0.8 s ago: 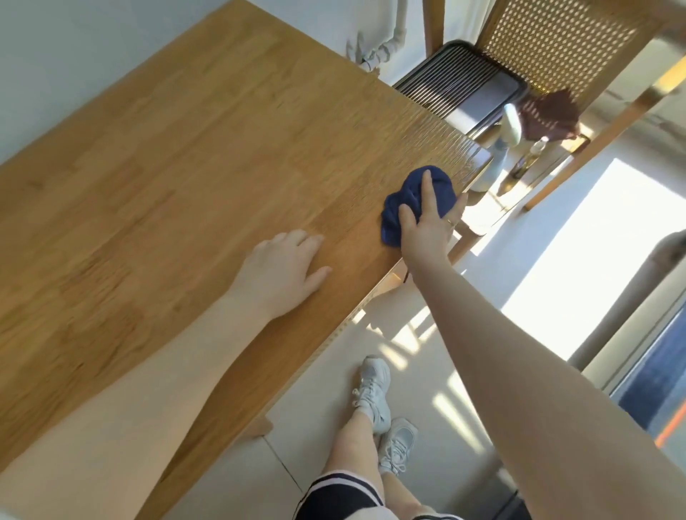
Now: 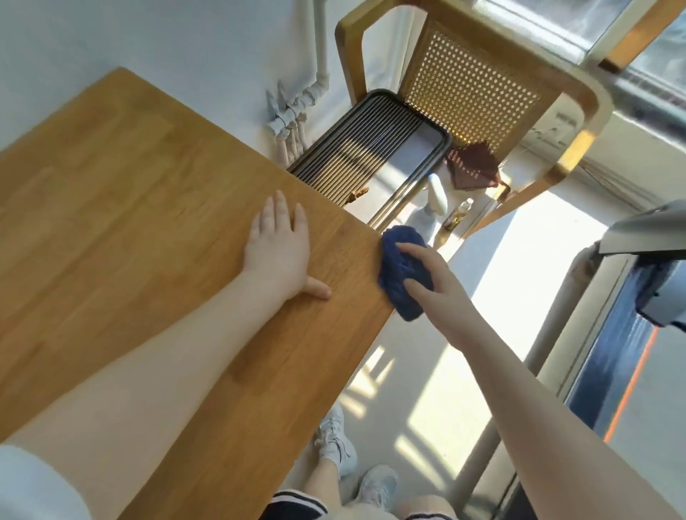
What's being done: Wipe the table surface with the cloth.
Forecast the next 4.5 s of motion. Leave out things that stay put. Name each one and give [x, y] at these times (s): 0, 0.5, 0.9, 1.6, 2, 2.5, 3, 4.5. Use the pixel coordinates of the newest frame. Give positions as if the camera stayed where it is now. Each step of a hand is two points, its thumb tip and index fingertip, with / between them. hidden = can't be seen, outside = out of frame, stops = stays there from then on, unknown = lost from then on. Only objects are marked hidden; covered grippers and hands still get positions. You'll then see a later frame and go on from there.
dark blue cloth: [402, 271] [363, 249] [321, 223] [300, 206] [220, 157] [181, 130] [151, 112] [243, 169]
left hand: [333, 293]/[296, 195] [334, 290]/[287, 195] [338, 289]/[263, 198] [328, 276]/[263, 208] [267, 215]/[259, 186] [167, 153]/[113, 95] [171, 160]/[99, 105] [158, 154]/[130, 118]
right hand: [401, 279]/[394, 243] [358, 256]/[359, 201] [314, 230]/[304, 173] [298, 213]/[288, 161] [213, 160]/[210, 117] [171, 130]/[166, 95] [142, 116]/[133, 78] [241, 171]/[231, 128]

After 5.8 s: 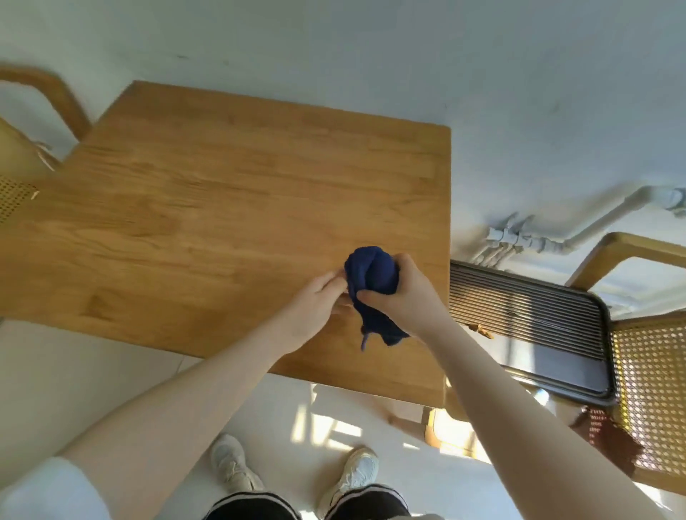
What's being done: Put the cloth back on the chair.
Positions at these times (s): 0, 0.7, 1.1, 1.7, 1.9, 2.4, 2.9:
dark blue cloth: [374, 289] outside outside outside outside outside outside
left hand: [348, 272]/[368, 275] outside outside outside outside outside outside
right hand: [359, 290]/[379, 266] outside outside outside outside outside outside

